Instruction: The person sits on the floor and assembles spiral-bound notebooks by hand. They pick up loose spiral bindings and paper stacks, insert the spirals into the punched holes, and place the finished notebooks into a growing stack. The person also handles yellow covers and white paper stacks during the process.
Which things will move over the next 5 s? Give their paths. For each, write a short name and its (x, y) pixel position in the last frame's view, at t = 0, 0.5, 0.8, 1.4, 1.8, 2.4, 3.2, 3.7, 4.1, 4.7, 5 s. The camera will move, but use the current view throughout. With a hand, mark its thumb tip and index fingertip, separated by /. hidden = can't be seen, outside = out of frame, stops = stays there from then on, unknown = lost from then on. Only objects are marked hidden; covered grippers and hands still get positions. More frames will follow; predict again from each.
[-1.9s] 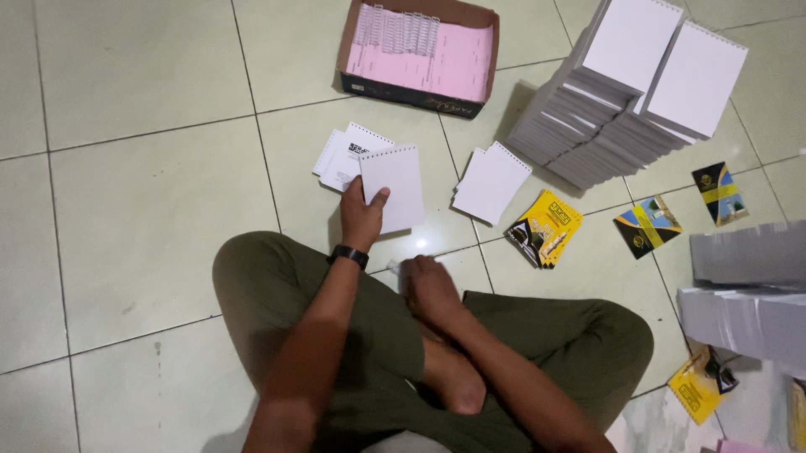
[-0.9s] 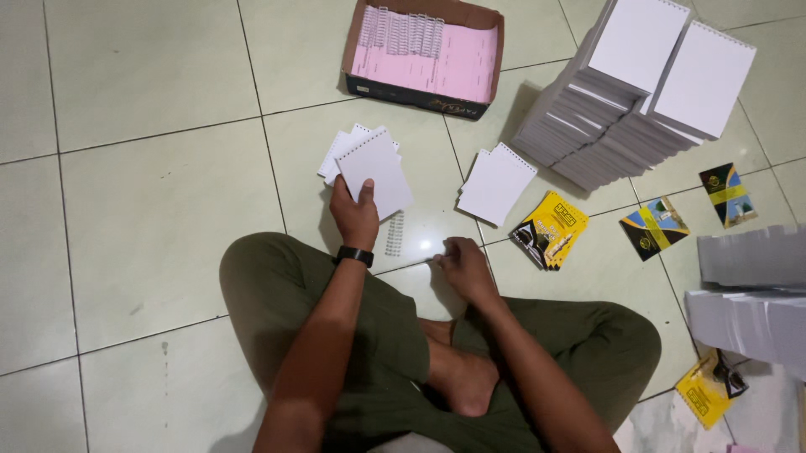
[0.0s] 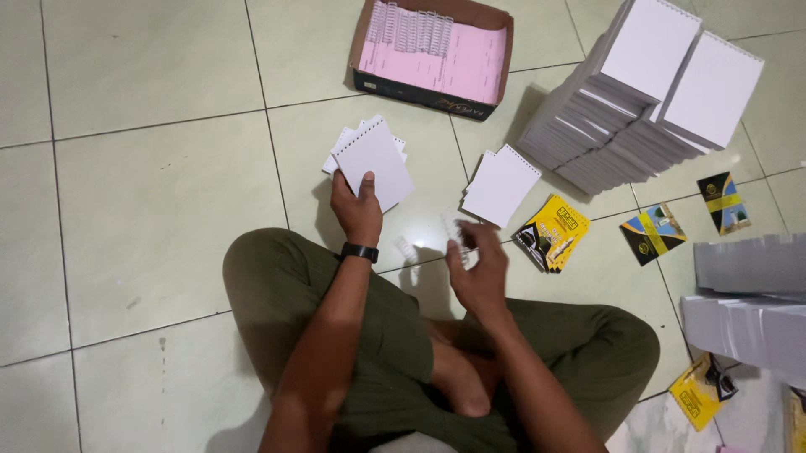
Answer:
blank white punched paper stack: (374, 167) (380, 170) (380, 175) (456, 251) (461, 274) (461, 283) (463, 284) (463, 281) (461, 279) stops
wire spiral binding: (452, 235) (417, 238) (412, 235) (525, 245) (494, 240) (496, 256) (501, 268) (500, 255) (499, 260) (497, 255) (500, 252)
left hand: (369, 180)/(358, 173) (375, 183)/(365, 178) (376, 186)/(364, 182) (456, 254)/(451, 240) (465, 274)/(467, 265) (465, 283)/(466, 258) (469, 280)/(470, 254) (465, 275)/(473, 250) (465, 274)/(469, 250) (462, 273)/(466, 246) (465, 272)/(465, 242)
right hand: (455, 249)/(462, 230) (437, 261)/(455, 242) (407, 249)/(420, 231) (516, 247)/(516, 229) (488, 249)/(492, 237) (484, 259)/(484, 252) (487, 257)/(489, 251) (487, 258)/(491, 254) (494, 256)/(493, 258) (493, 259)/(496, 264) (498, 259)/(500, 265)

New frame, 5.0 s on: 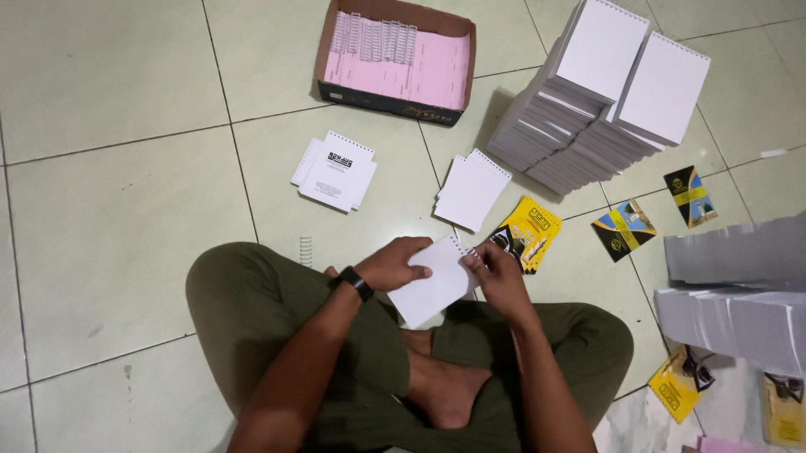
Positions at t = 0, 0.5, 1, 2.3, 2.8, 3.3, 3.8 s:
right hand: (469, 264)/(471, 269) (471, 261)/(474, 267) (472, 260)/(477, 261) (468, 267)/(473, 259) (464, 266)/(475, 259) (461, 263)/(466, 258) (465, 259)/(467, 252)

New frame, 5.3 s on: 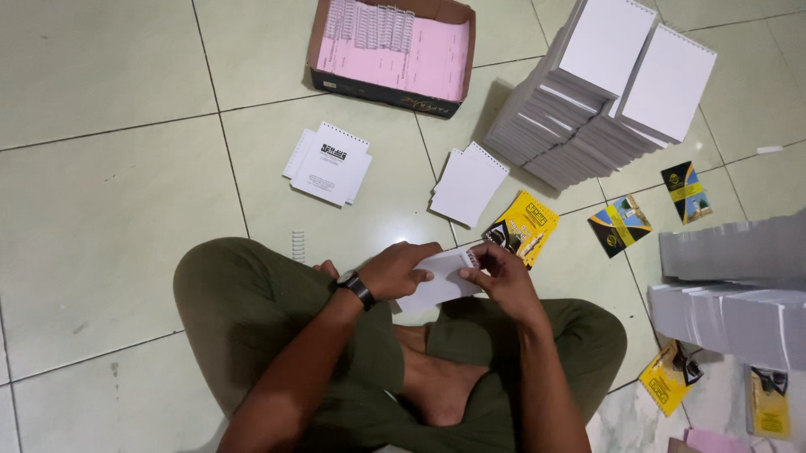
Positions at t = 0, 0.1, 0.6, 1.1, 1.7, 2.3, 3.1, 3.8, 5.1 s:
blank white punched paper stack: (438, 278) (435, 279) (432, 277) (432, 278) (434, 275) (446, 254) (430, 231) (622, 23) (611, 51)
wire spiral binding: (475, 262) (469, 263) (468, 261) (467, 260) (471, 255) (472, 239) (435, 205) outside outside
left hand: (434, 280)/(448, 256) (432, 281)/(444, 257) (428, 273)/(441, 248) (431, 276)/(443, 249) (434, 273)/(443, 246) (435, 263)/(438, 246) (417, 250)/(412, 230) (606, 52)/outside (328, 165)/(301, 138)
right hand: (462, 281)/(468, 267) (464, 282)/(466, 268) (464, 286)/(467, 270) (459, 281)/(465, 268) (465, 269)/(473, 265) (477, 261)/(490, 256) (441, 257)/(447, 243) (492, 243)/(490, 227) (430, 273)/(426, 265)

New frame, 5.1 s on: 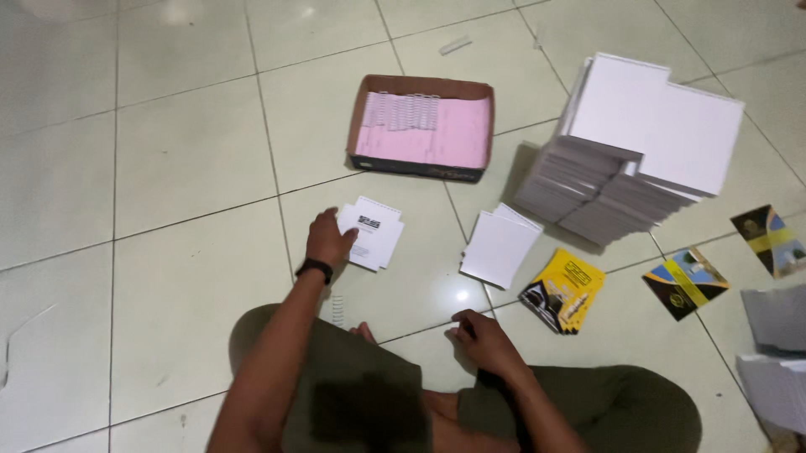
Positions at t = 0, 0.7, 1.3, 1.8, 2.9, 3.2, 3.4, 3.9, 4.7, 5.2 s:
punched paper stack with black logo: (369, 233) (374, 226) (407, 239) (467, 283) (472, 292) (471, 292) (473, 292) (474, 291) (468, 287) (464, 285)
left hand: (359, 236)/(338, 213) (364, 237)/(345, 222) (394, 256)/(391, 236) (448, 298)/(446, 287) (444, 301)/(439, 288) (441, 297)/(437, 285) (440, 298)/(437, 288) (445, 301)/(437, 293) (439, 301)/(435, 286) (455, 297)/(443, 284)
right hand: (457, 336)/(455, 327) (367, 254)/(384, 245) (395, 262)/(413, 246) (473, 306)/(488, 294) (479, 308)/(488, 297) (480, 311)/(487, 302) (480, 309)/(486, 301) (480, 307)/(488, 299) (475, 305)/(481, 301) (470, 309)/(477, 301)

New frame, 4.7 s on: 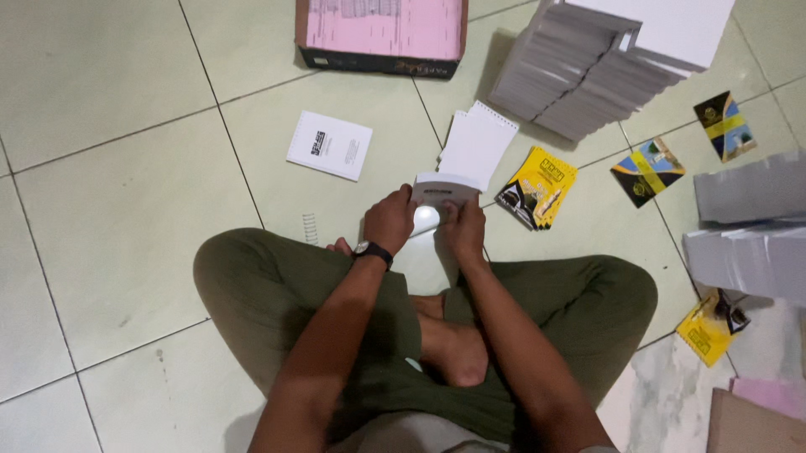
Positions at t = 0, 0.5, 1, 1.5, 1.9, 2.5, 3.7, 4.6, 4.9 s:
punched paper stack with black logo: (445, 193) (442, 189) (426, 188) (433, 196) (427, 200) (408, 214) (388, 194) (392, 191) (397, 192)
yellow printed cover: (536, 186) (536, 186) (541, 177) (540, 179) (536, 184) (436, 191) (403, 180) (405, 177) (411, 176)
left hand: (417, 208)/(412, 194) (435, 201)/(421, 189) (423, 194)/(416, 177) (431, 201)/(424, 183) (426, 204)/(420, 189) (399, 176)/(410, 182) (394, 185)/(368, 164) (397, 186)/(389, 179) (403, 182)/(396, 172)
right hand: (453, 210)/(460, 205) (449, 213)/(456, 205) (511, 224)/(529, 184) (537, 212)/(538, 213) (535, 219)/(532, 216) (459, 230)/(435, 210) (470, 175)/(471, 177) (475, 169)/(470, 168) (473, 170)/(476, 175)

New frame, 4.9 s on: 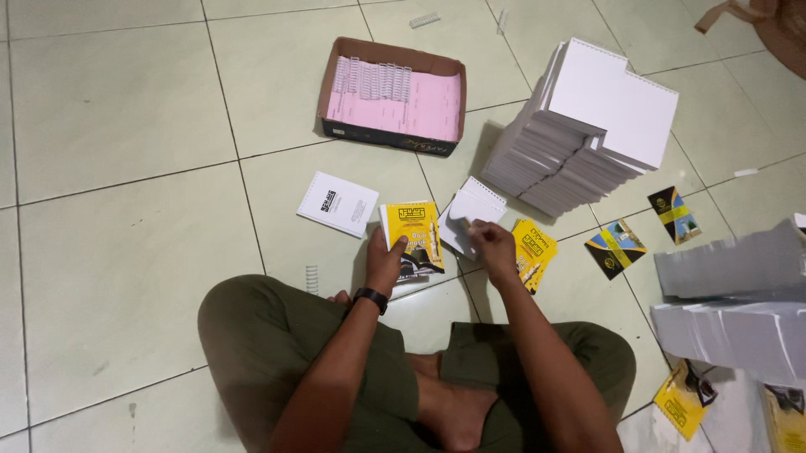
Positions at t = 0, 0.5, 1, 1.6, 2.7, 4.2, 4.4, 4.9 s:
wire spiral binding: (311, 278) (311, 278) (311, 278) (311, 278) (311, 278) hidden hidden (466, 263)
punched paper stack with black logo: (403, 252) (411, 257) (435, 247) (430, 248) (430, 244) (350, 199) (347, 207) (409, 241)
yellow printed cover: (414, 238) (416, 246) (436, 232) (430, 250) hidden hidden hidden hidden
blank white punched cover sheet: (471, 216) (445, 224) (433, 254) (427, 255) (428, 249) (350, 200) (348, 208) (407, 241)
left hand: (410, 242)/(404, 233) (412, 238)/(402, 234) (428, 253)/(423, 235) (420, 260)/(400, 238) (415, 258)/(413, 249) (349, 208)/(334, 195) (345, 215)/(334, 206) (405, 246)/(380, 224)
right hand: (470, 237)/(472, 241) (459, 255)/(447, 244) (442, 266)/(447, 249) (433, 269)/(446, 248) (435, 266)/(452, 246) (318, 277)/(320, 270) (334, 299)/(336, 290) (461, 276)/(477, 264)

